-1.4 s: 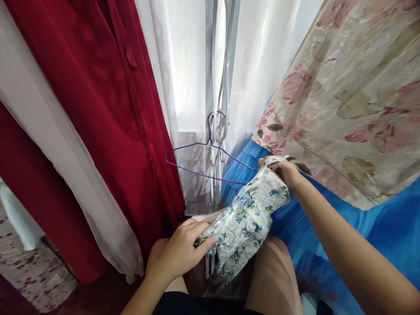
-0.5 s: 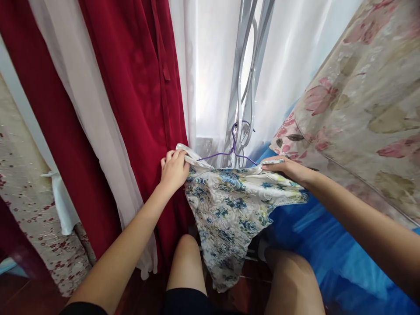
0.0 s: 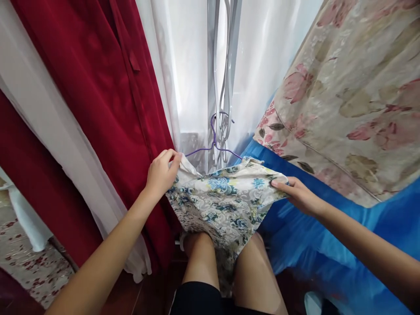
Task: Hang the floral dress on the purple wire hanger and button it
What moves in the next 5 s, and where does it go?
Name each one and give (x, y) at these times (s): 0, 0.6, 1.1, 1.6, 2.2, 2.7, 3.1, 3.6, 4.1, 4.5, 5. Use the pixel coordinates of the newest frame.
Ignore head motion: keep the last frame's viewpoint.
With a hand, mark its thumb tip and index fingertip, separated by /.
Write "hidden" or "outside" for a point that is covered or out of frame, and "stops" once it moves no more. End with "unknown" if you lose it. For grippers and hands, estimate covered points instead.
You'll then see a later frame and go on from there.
white dress with blue floral print: (223, 210) (177, 244) (192, 246) (220, 214) (216, 220) (215, 218) (215, 223) (228, 202) (228, 205) (246, 208) (228, 194)
purple wire hanger: (215, 153) (141, 185) (219, 193) (236, 142) (239, 153) stops
left hand: (180, 154)/(180, 163) (150, 144)/(159, 166) (267, 170)/(264, 169) (166, 205)/(184, 191) (210, 255)/(199, 236) (213, 259)/(200, 243) (218, 269)/(203, 251) (235, 238)/(236, 236) (235, 241)/(238, 244) (242, 174)/(246, 170) unknown
right hand: (272, 182)/(268, 189) (239, 292)/(202, 255) (257, 207)/(262, 175) (272, 172)/(276, 144) (250, 231)/(249, 234) (252, 233)/(246, 247) (247, 225)/(243, 236) (241, 237)/(243, 248) (250, 160)/(249, 171) (250, 173)/(252, 185) (238, 197)/(243, 206)

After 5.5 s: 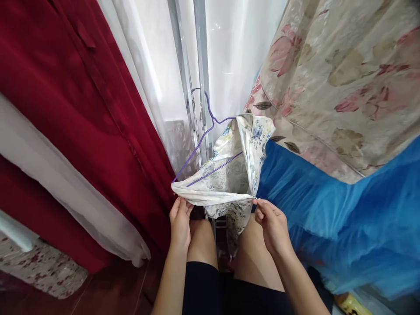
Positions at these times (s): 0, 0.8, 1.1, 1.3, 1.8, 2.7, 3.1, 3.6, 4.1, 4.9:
white dress with blue floral print: (230, 179) (224, 255) (241, 251) (238, 237) (196, 200) (203, 207) (217, 190) (230, 190) (217, 191) (211, 234)
purple wire hanger: (214, 136) (214, 136) (214, 136) (214, 136) (214, 136) (211, 142) (210, 138) (206, 138) (206, 136) (189, 199)
left hand: (186, 198)/(186, 195) (225, 211)/(229, 212) (220, 281)/(218, 268) (195, 241)/(196, 244) (150, 166)/(153, 170) (175, 153)/(176, 144) (171, 153)/(177, 151) (179, 139)/(172, 143) (162, 163)/(165, 167) (171, 178)/(170, 166)
right hand: (258, 199)/(253, 202) (234, 228)/(218, 238) (239, 225)/(238, 223) (246, 196)/(245, 198) (220, 167)/(226, 175) (230, 177)/(227, 173) (263, 155)/(265, 141) unknown

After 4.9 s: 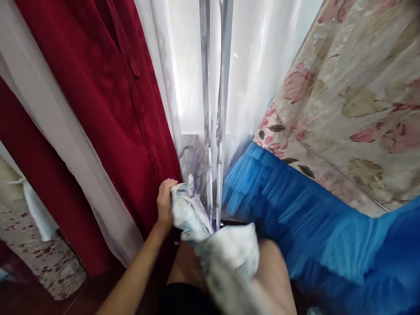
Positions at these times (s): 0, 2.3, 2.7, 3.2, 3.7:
white dress with blue floral print: (220, 249) (199, 222) (204, 209) (205, 202) (211, 201)
purple wire hanger: (200, 210) (211, 157) stops
left hand: (186, 187)/(186, 175) (190, 262)/(192, 256) (213, 260)/(208, 244) (221, 245)/(222, 244) (222, 248)/(222, 255)

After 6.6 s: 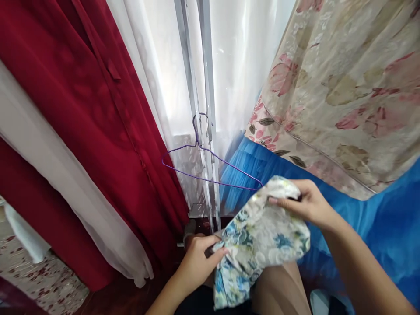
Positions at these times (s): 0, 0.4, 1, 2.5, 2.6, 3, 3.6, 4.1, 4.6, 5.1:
white dress with blue floral print: (259, 238) (211, 224) (208, 201) (141, 272) (164, 249) (196, 211) (206, 213) (205, 219) (201, 219) (208, 215)
purple wire hanger: (202, 159) (202, 159) (200, 156) (178, 200) (200, 184) (213, 141) (229, 151) (212, 158) stops
left hand: (229, 251)/(223, 259) (190, 228)/(186, 232) (153, 169)/(156, 166) (214, 185)/(219, 168) (212, 190)/(219, 174) (183, 250)/(190, 237) (216, 250)/(205, 231) (210, 255)/(203, 238) unknown
right hand: (272, 200)/(272, 200) (219, 159)/(221, 162) (226, 163)/(226, 163) (231, 215)/(231, 186) (244, 210)/(248, 188) (256, 180)/(263, 159) (276, 187)/(286, 177) (262, 201)/(268, 174) (216, 230)/(221, 240) (230, 236)/(232, 248)

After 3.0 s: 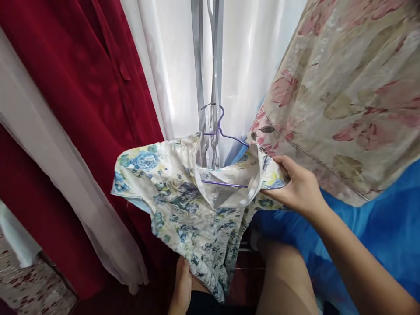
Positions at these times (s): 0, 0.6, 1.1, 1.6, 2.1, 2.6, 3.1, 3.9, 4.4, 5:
white dress with blue floral print: (200, 214) (211, 217) (209, 222) (204, 222) (212, 219) (218, 205) (231, 220) (231, 199) (275, 232) (266, 298)
purple wire hanger: (220, 146) (235, 156) (220, 162) (222, 160) stops
left hand: (184, 254)/(189, 242) (220, 254)/(207, 235) (213, 259)/(204, 242) unknown
right hand: (261, 185)/(268, 165) (279, 193)/(289, 183) (267, 205)/(272, 180) (220, 233)/(224, 244) (234, 240)/(236, 252) (236, 186)/(241, 200) (233, 178)/(233, 186) (236, 208)/(236, 215) (243, 279)/(237, 257) (267, 274)/(261, 275)

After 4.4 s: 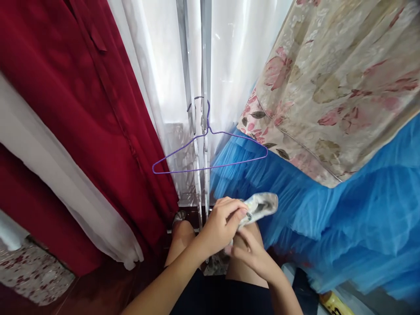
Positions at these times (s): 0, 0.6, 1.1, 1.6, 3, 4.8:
white dress with blue floral print: (255, 210) (241, 264) (219, 227) (196, 198) (212, 197) (189, 211)
left hand: (244, 208)/(248, 216) (218, 263)/(218, 266) (175, 222)/(173, 225) (161, 160)/(167, 160) (135, 154)/(141, 154) (171, 232)/(186, 219)
right hand: (224, 251)/(220, 233) (242, 245)/(238, 246) (239, 191)/(239, 191) (222, 170)/(226, 179) (288, 161)/(259, 170) (224, 241)/(220, 242)

